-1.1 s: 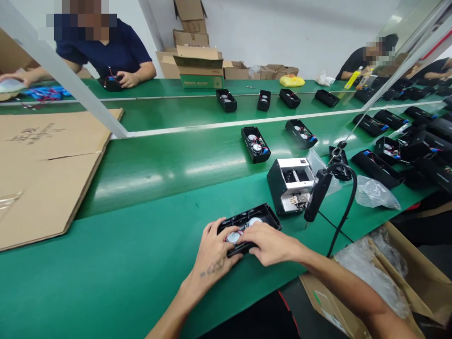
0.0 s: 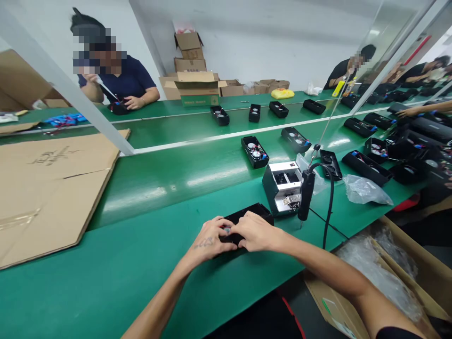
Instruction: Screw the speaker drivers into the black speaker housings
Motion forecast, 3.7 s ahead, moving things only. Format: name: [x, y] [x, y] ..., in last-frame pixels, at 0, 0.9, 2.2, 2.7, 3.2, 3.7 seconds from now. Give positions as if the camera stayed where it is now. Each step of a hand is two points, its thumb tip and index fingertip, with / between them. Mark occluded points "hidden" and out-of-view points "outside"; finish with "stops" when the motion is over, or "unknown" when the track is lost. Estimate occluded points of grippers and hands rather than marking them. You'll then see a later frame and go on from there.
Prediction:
black speaker housing with two drivers: [244, 227] [244, 238] [251, 230] [250, 230] [250, 231] [237, 242]
black corded electric screwdriver: [307, 195] [318, 202] [281, 235] [267, 237] [270, 237] [325, 182]
left hand: [236, 249]/[234, 244] [235, 257]/[234, 256] [248, 250]/[249, 247] [244, 246]/[253, 240] [241, 247]/[248, 241] [241, 260]/[237, 253]
right hand: [240, 242]/[228, 235] [301, 204]/[308, 199] [250, 244]/[254, 231] [239, 248]/[247, 240] [239, 246]/[244, 229] [297, 180]/[305, 181]

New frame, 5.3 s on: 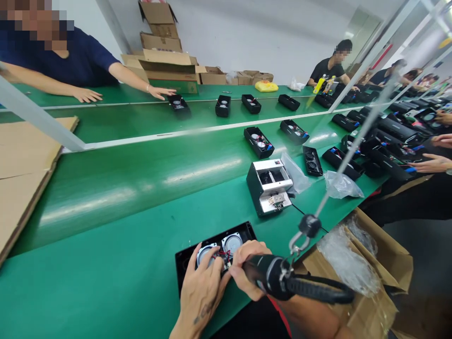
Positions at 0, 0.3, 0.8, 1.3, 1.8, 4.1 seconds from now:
black speaker housing with two drivers: [215, 256] [219, 255] [218, 247] [215, 245] [219, 257] hidden
black corded electric screwdriver: hidden [306, 245] [290, 195] stops
left hand: [227, 267]/[227, 268] [215, 276]/[211, 263] [200, 264]/[200, 252] [201, 258]/[197, 259] [211, 276]/[207, 282] unknown

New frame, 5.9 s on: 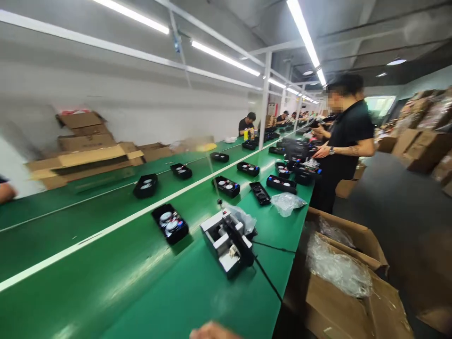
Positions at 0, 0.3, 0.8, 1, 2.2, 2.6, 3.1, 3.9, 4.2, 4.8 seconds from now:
black corded electric screwdriver: [239, 242] [239, 242] [239, 242] [239, 242] [239, 242] [239, 242] [239, 242] [239, 242] [241, 239] [249, 225]

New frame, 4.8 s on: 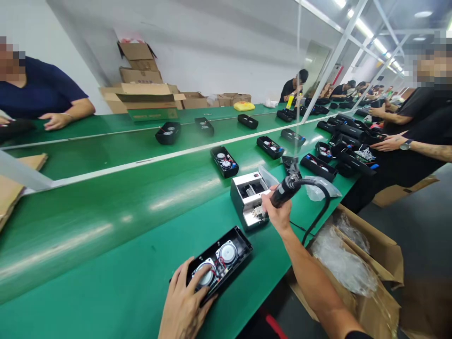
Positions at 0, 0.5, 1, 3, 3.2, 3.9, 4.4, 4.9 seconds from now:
black speaker housing with two drivers: [214, 266] [215, 267] [213, 267] hidden [205, 278] stops
black corded electric screwdriver: [282, 193] [260, 252] [226, 266] [274, 225] [270, 225] [287, 193] [297, 197] [273, 198]
left hand: [208, 285]/[208, 289] [218, 291]/[212, 292] [216, 287]/[219, 272] unknown
right hand: [262, 194]/[268, 190] [230, 265]/[238, 244] [194, 288]/[200, 267] [256, 229]/[258, 220] [253, 229]/[257, 223] [266, 192]/[273, 189] [274, 195]/[280, 189] [257, 204]/[263, 200]

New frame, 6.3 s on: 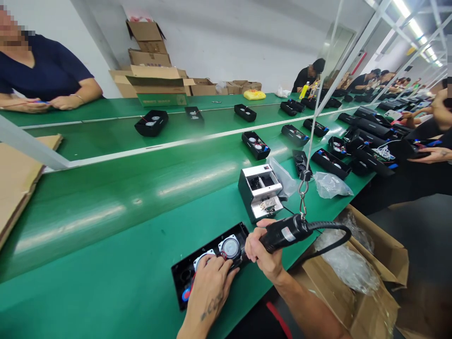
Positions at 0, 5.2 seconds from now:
black speaker housing with two drivers: [213, 264] [188, 166]
black corded electric screwdriver: [279, 234] [276, 203]
left hand: [234, 265]/[233, 267] [144, 301]/[156, 283]
right hand: [252, 240]/[258, 228] [208, 282]/[203, 247]

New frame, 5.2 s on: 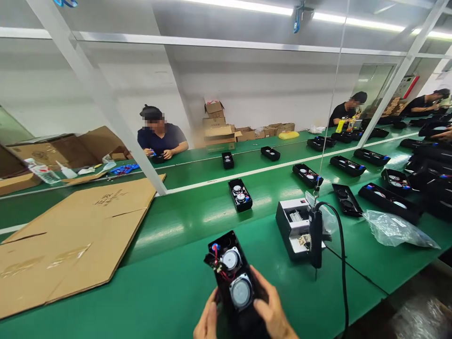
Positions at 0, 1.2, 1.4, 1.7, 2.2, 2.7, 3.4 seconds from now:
black speaker housing with two drivers: [237, 281] [254, 300] [253, 296] [252, 300] [257, 302] [257, 288] [252, 283]
left hand: [204, 300]/[210, 290] [222, 291]/[224, 292] [216, 303]/[214, 295] outside/[237, 317] outside/[247, 327] [247, 319]/[245, 316] [247, 303]/[230, 298]
right hand: [251, 303]/[247, 267] outside [262, 301]/[255, 303] [260, 313]/[255, 318] [265, 332]/[261, 333] [255, 314]/[247, 301] [246, 302]/[244, 291]

